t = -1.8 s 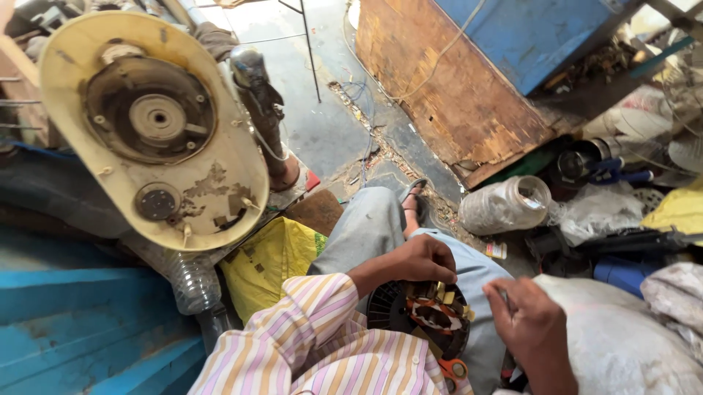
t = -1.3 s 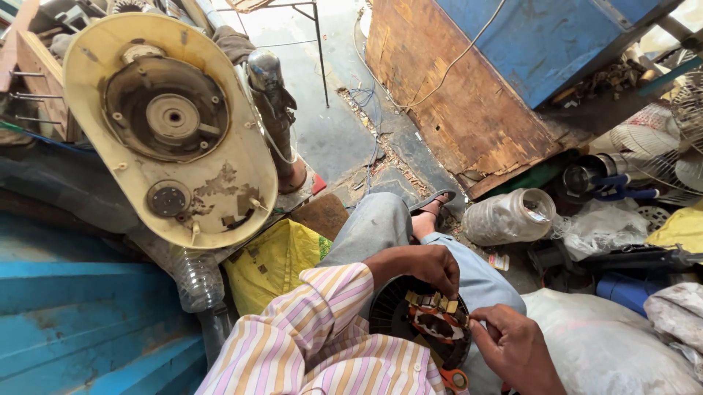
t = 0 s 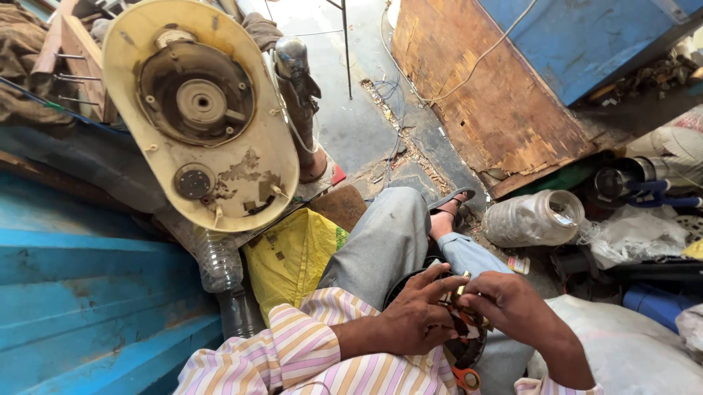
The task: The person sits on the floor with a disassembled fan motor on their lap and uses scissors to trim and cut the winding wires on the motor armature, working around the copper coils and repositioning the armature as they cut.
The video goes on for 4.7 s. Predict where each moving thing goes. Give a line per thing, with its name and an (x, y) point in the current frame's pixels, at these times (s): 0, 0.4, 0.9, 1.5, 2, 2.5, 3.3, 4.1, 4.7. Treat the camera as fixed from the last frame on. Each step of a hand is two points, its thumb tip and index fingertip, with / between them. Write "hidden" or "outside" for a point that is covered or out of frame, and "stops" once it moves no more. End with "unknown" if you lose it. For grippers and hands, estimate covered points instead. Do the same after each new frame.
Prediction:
copper-wound motor armature with shaft: (464, 313) (460, 306) (482, 330) (476, 325) (480, 321) (470, 320) (493, 312) (496, 316) (476, 320)
left hand: (453, 339)/(462, 329) (451, 319)/(450, 306) (473, 334)/(485, 309) (500, 298)/(494, 292) (524, 299)/(514, 290) (471, 324)/(468, 320) (487, 317)/(496, 306) (486, 342)/(498, 336) (493, 297)/(495, 298)
right hand: (464, 302)/(468, 299) (470, 287)/(467, 284) (482, 306)/(489, 303) (481, 388)/outside (536, 301)/(543, 299) (487, 291)/(487, 287) (509, 323)/(511, 320) (487, 394)/(488, 391) (479, 383)/(481, 387)

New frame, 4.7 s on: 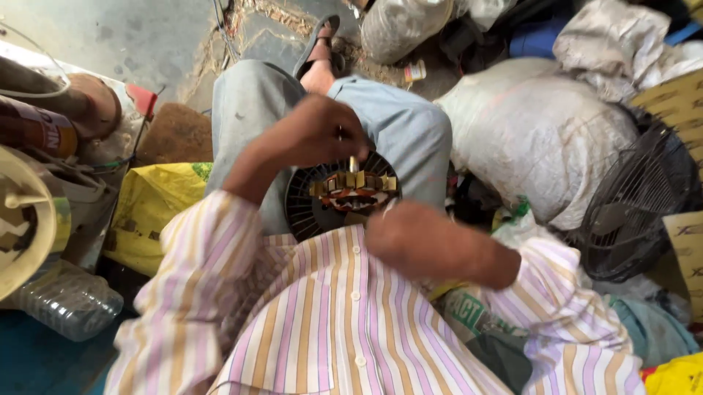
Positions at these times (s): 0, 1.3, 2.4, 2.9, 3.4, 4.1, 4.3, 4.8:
left hand: (358, 153)/(361, 152) (355, 198)/(350, 196) (359, 170)/(363, 164) (375, 150)/(363, 141) (345, 206)/(336, 205) (349, 206)/(347, 203) (378, 144)/(359, 135) (356, 153)/(347, 147)
right hand: (385, 244)/(388, 247) (361, 139)/(369, 134) (386, 226)/(394, 231) (379, 132)/(384, 128) (360, 138)/(361, 131) (361, 143)/(358, 135) (386, 120)/(385, 115) (387, 171)/(382, 164)

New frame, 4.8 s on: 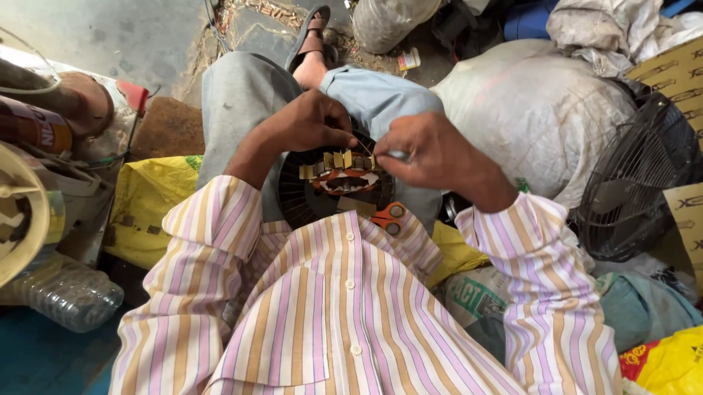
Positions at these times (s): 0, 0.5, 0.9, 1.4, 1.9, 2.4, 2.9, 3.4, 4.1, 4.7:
copper-wound motor armature with shaft: (341, 172) (343, 176) (340, 173) (344, 175) (355, 169) (351, 167) (346, 168) (366, 157) (347, 164) (323, 158)
left hand: (352, 144)/(343, 138) (346, 213)/(347, 210) (349, 150)/(350, 142) (362, 134)/(351, 125) (351, 206)/(350, 203) (329, 183)/(329, 153) (319, 183)/(319, 154) (355, 164)/(362, 145) (355, 132)/(354, 126) (294, 169)/(285, 171)
right hand: (381, 162)/(377, 155) (358, 154)/(359, 151) (384, 200)/(373, 194) (374, 111)/(374, 104) (359, 130)/(357, 123) (383, 183)/(389, 165) (379, 185)/(382, 169) (393, 109)/(377, 80) (377, 216)/(384, 218) (369, 99)/(374, 97)

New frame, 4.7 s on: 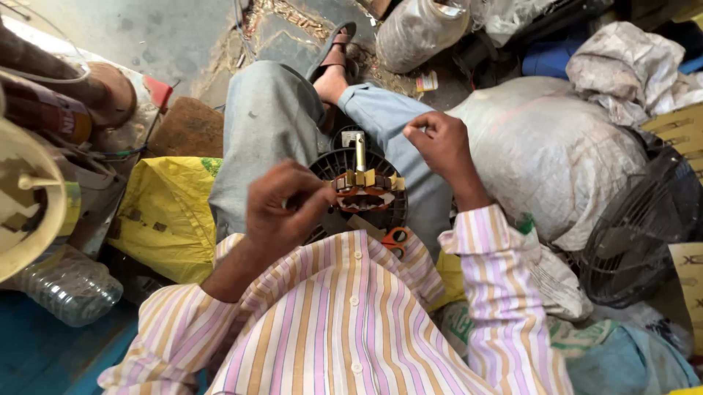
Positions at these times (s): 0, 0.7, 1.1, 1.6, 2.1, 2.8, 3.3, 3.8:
copper-wound motor armature with shaft: (362, 188) (363, 191) (355, 198) (381, 175) (366, 175) (371, 177) (378, 173) (375, 173)
orange-handled scissors: (392, 241) (391, 238) (390, 236) (380, 236) (382, 222) (390, 224) (402, 203) (398, 194)
left hand: (334, 195)/(324, 195) (412, 253)/(408, 248) (394, 258)/(389, 245) (376, 244)/(381, 228) (382, 234)/(383, 218) (379, 235)/(388, 216) (388, 248)/(396, 236) (406, 244)/(396, 226)
right hand: (407, 131)/(411, 129) (420, 153)/(395, 159) (431, 125)/(421, 139) (421, 190)/(403, 148) (391, 181)/(386, 159) (387, 186)/(383, 157) (376, 183)/(385, 156) (383, 183)/(387, 157)

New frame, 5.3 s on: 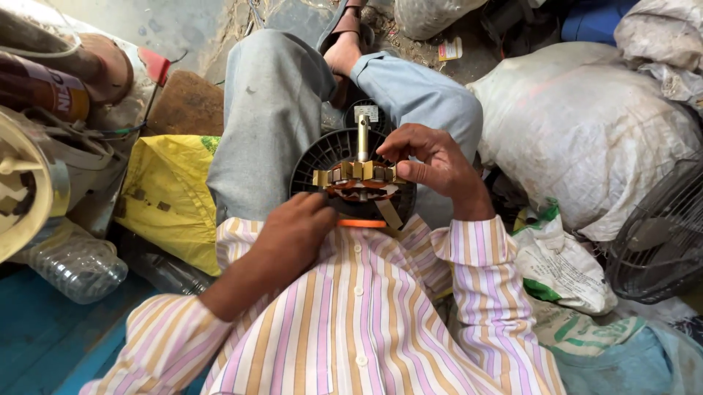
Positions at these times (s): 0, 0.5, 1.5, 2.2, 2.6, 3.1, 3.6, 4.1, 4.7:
orange-handled scissors: (357, 223) (362, 217) (345, 185) (351, 182) (354, 188) (348, 211) (342, 223) (377, 239) (354, 208)
left hand: (326, 231)/(329, 223) (366, 250)/(368, 209) (360, 188)/(354, 172) (365, 189)/(358, 173) (367, 192)/(360, 174) (363, 214)/(363, 193) (358, 222)/(360, 205) (335, 232)/(337, 228) (328, 217)/(332, 195)
right hand: (400, 170)/(384, 152) (377, 228)/(381, 196) (375, 198)/(385, 154) (370, 195)/(378, 161) (370, 195)/(379, 162) (372, 202)/(397, 148) (380, 188)/(372, 160) (395, 178)/(393, 147) (391, 136)/(376, 131)

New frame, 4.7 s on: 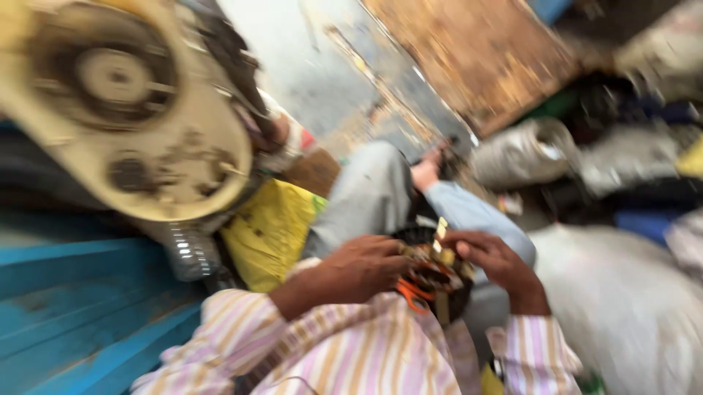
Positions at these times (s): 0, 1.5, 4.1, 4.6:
copper-wound motor armature with shaft: (433, 261) (435, 263) (448, 265) (446, 268)
left hand: (398, 285)/(407, 269) (449, 247)/(447, 243) unknown
right hand: (460, 248)/(446, 241) (456, 295)/(457, 289) (458, 230)/(458, 227) (455, 230)/(454, 228)

